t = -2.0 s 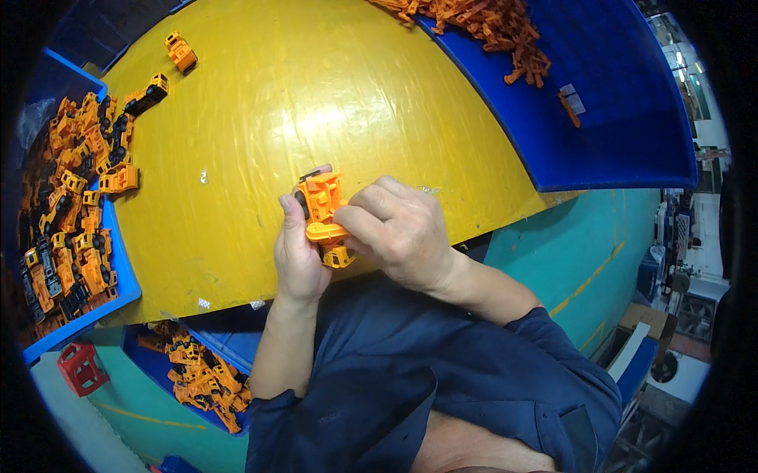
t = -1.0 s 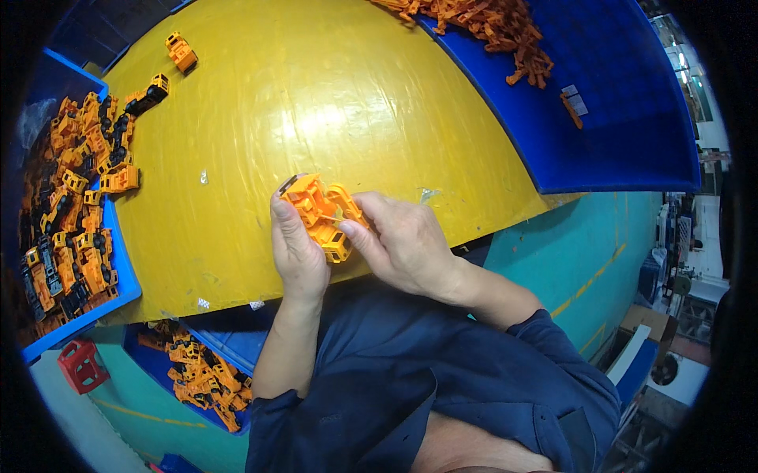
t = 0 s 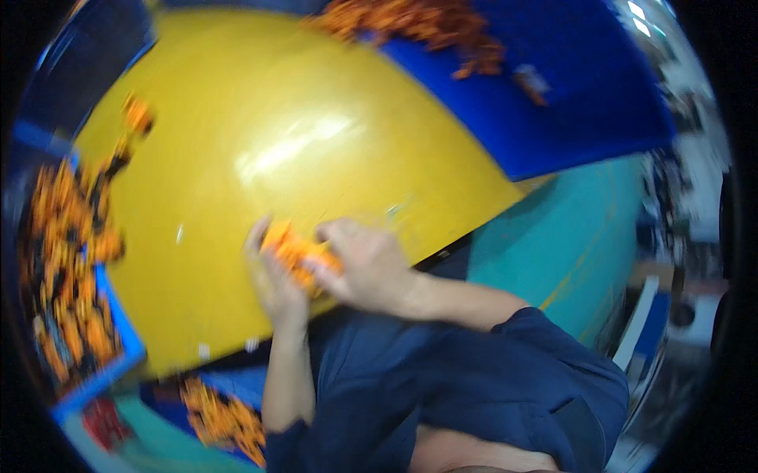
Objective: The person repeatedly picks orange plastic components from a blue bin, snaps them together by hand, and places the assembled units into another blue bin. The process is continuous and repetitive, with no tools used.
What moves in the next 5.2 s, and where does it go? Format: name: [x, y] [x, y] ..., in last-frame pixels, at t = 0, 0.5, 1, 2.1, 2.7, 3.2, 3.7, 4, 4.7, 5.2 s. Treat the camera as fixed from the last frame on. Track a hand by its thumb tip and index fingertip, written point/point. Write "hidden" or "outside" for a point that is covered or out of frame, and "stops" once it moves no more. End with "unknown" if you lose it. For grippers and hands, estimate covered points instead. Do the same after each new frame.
orange toy truck body: [291, 255] [219, 353] hidden hidden hidden hidden hidden hidden hidden hidden
orange plastic excavator arm: [317, 254] [239, 364] hidden hidden hidden hidden hidden hidden hidden hidden
orange toy truck body: [107, 246] [107, 246] [107, 246] [174, 251] [312, 241] [322, 288] [331, 265] [307, 253] [290, 262] [286, 271]
orange plastic excavator arm: hidden hidden [470, 66] [374, 179] [335, 219] [344, 231] [355, 227] [333, 225] [320, 246] [303, 250]
left hand: [263, 253]/[266, 226] [221, 348]/[208, 331] [220, 380]/[211, 363] [166, 255]/[142, 237] [316, 221]/[296, 202] [320, 254]/[302, 242] [281, 225]/[310, 220] [245, 219]/[286, 200] [238, 239]/[271, 214] [249, 240]/[273, 218]
right hand: [311, 264]/[326, 238] [465, 86]/[454, 70] [473, 65]/[480, 56] [365, 198]/[359, 193] [329, 238]/[328, 223] [333, 255]/[325, 255] [346, 242]/[338, 234] [329, 244]/[325, 221] [316, 262]/[327, 250] [309, 268]/[332, 263]

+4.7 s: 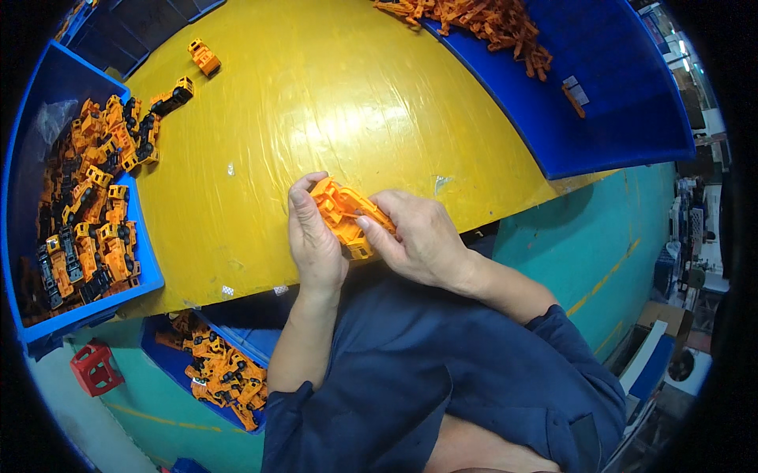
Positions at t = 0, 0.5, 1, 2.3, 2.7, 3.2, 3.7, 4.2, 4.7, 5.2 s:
orange toy truck body: [340, 219] [337, 225] [317, 217] hidden hidden hidden hidden hidden hidden hidden
orange plastic excavator arm: [367, 209] [350, 212] [336, 217] hidden hidden hidden hidden hidden hidden hidden
orange toy truck body: [204, 57] [204, 57] [204, 57] [204, 57] [204, 57] [198, 54] [285, 160] [315, 212] stops
orange plastic excavator arm: hidden hidden hidden [361, 169] [340, 174] [421, 193] [401, 178] [335, 204] [339, 195] [328, 201]
left hand: [288, 194]/[320, 176] [299, 196]/[323, 180] [300, 202]/[302, 186] [352, 188]/[345, 167] [343, 194]/[322, 175] [226, 66]/[195, 55] [248, 140]/[259, 129] [265, 181]/[299, 165] [265, 194]/[293, 173] [279, 191]/[301, 178]
right hand: [363, 224]/[373, 214] [355, 229]/[376, 228] [331, 233]/[339, 188] [376, 150]/[371, 135] [358, 165]/[357, 162] [407, 197]/[408, 191] [386, 192]/[388, 191] [337, 214]/[332, 191] [337, 219]/[349, 209] [333, 219]/[357, 218]

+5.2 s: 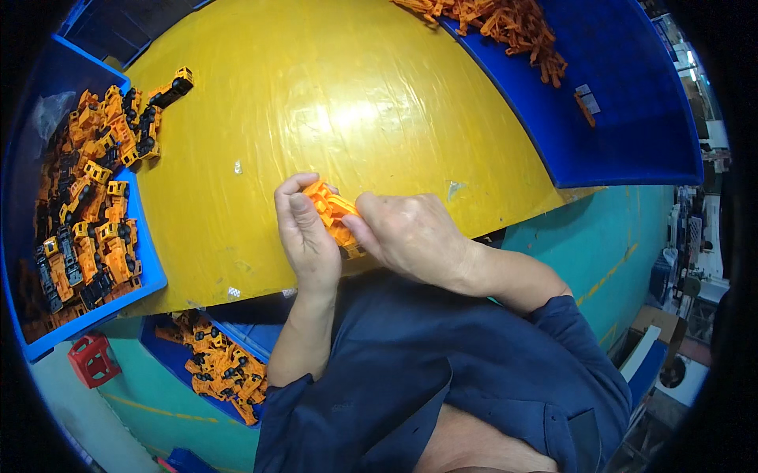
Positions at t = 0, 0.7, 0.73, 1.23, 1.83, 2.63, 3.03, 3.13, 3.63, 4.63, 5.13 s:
orange toy truck body: [332, 218] [236, 303] [222, 316] hidden hidden hidden hidden hidden hidden hidden hidden
orange plastic excavator arm: [343, 206] [255, 323] [242, 336] hidden hidden hidden hidden hidden hidden hidden hidden
orange toy truck body: [149, 131] [149, 131] [149, 131] [149, 131] [149, 131] [167, 124] [298, 194] [326, 195] [339, 200] [388, 205] [349, 199]
orange plastic excavator arm: hidden hidden hidden hidden hidden [461, 72] [407, 169] [403, 187] [379, 198] [421, 149] [394, 182]
left hand: [294, 195]/[315, 179] [245, 284]/[232, 269] [231, 306]/[216, 291] [228, 315]/[207, 302] [233, 289]/[205, 282] [173, 139]/[152, 133] [253, 178]/[286, 165] [285, 174]/[314, 167] [358, 192]/[338, 175] [393, 230]/[361, 169] [304, 177]/[342, 165]
right hand: [348, 225]/[372, 223] [424, 124]/[421, 110] [449, 96]/[445, 86] [481, 34]/[491, 29] [499, 29]/[491, 22] [464, 72]/[463, 67] [405, 135]/[394, 143] [394, 149]/[380, 165] [376, 182]/[366, 199] [408, 155]/[410, 141] [381, 194]/[376, 180]

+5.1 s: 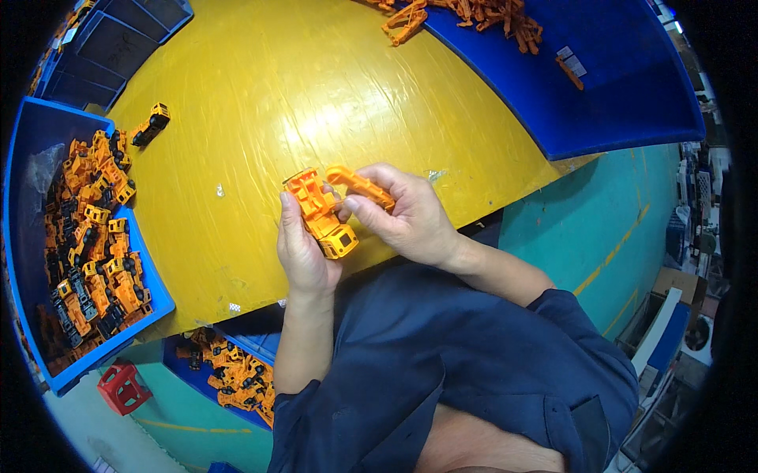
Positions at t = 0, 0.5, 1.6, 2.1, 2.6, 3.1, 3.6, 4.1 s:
orange toy truck body: [320, 213] [319, 217] [308, 219] [320, 225] [283, 245] hidden hidden hidden
orange plastic excavator arm: [360, 188] [328, 239] [338, 204] [333, 209] [306, 244] hidden hidden hidden
orange toy truck body: hidden hidden hidden hidden hidden hidden [115, 236] [194, 205]
orange plastic excavator arm: [406, 22] [406, 22] [406, 22] [406, 22] [406, 22] [405, 23] [423, 89] [387, 147]
left hand: [276, 198]/[311, 179] [283, 204]/[310, 178] [276, 204]/[289, 174] [294, 204]/[308, 190] [263, 230]/[258, 211] [195, 344]/[177, 344] [123, 256]/[111, 256] [209, 215]/[187, 195]
right hand: [348, 204]/[343, 189] [348, 234]/[345, 218] [337, 221]/[357, 215] [336, 227]/[357, 222] [359, 146]/[353, 124] [403, 27]/[410, 15] [424, 102]/[435, 93] [386, 159]/[382, 149]

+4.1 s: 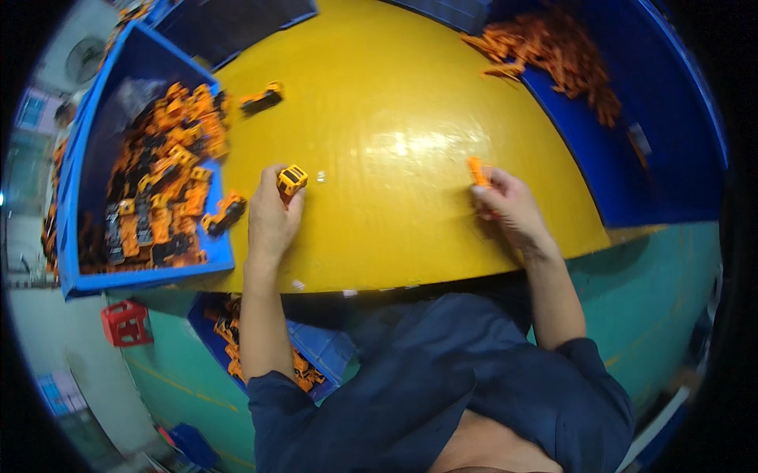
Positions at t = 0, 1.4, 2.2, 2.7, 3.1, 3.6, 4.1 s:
orange toy truck body: [290, 182] [380, 237] [379, 237] [381, 238] [388, 243] [379, 233] hidden
orange plastic excavator arm: [478, 180] [391, 250] [405, 228] [398, 227] [399, 231] [394, 238] hidden
left hand: [301, 195]/[286, 170] [343, 218]/[374, 197] [343, 221]/[367, 200] [344, 220]/[362, 201] [363, 220]/[380, 211] [371, 226]/[377, 213] [235, 288]/[214, 272]
right hand: [475, 190]/[472, 181] [406, 252]/[403, 234] [400, 247]/[408, 237] [398, 245]/[419, 244] [401, 248]/[423, 249] [382, 259]/[395, 207] [409, 231]/[410, 210]

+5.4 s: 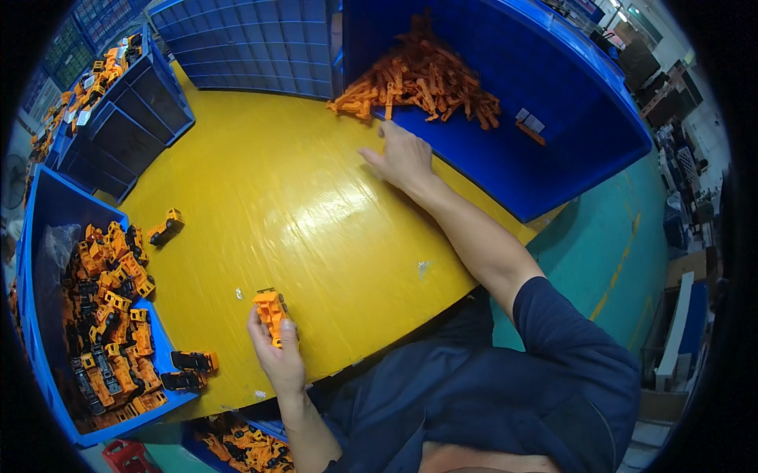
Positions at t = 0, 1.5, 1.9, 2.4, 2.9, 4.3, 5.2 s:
orange toy truck body: [271, 315] [337, 319] [325, 318] [327, 319] [332, 317] [220, 429] hidden
orange plastic excavator arm: hidden [365, 291] [346, 292] [340, 341] [364, 309] hidden hidden
orange plastic excavator arm: hidden hidden hidden hidden hidden [391, 106] [347, 288]
left hand: [286, 322]/[264, 304] [300, 315]/[326, 291] [281, 309]/[310, 288] [287, 314]/[320, 296] [296, 314]/[312, 293] [231, 427]/[204, 424] [311, 338]/[298, 325]
right hand: [366, 154]/[385, 142] [362, 302]/[354, 297] [350, 309]/[342, 295] [355, 332]/[350, 321] [356, 320]/[358, 302] [395, 152]/[388, 144] [349, 301]/[348, 294]

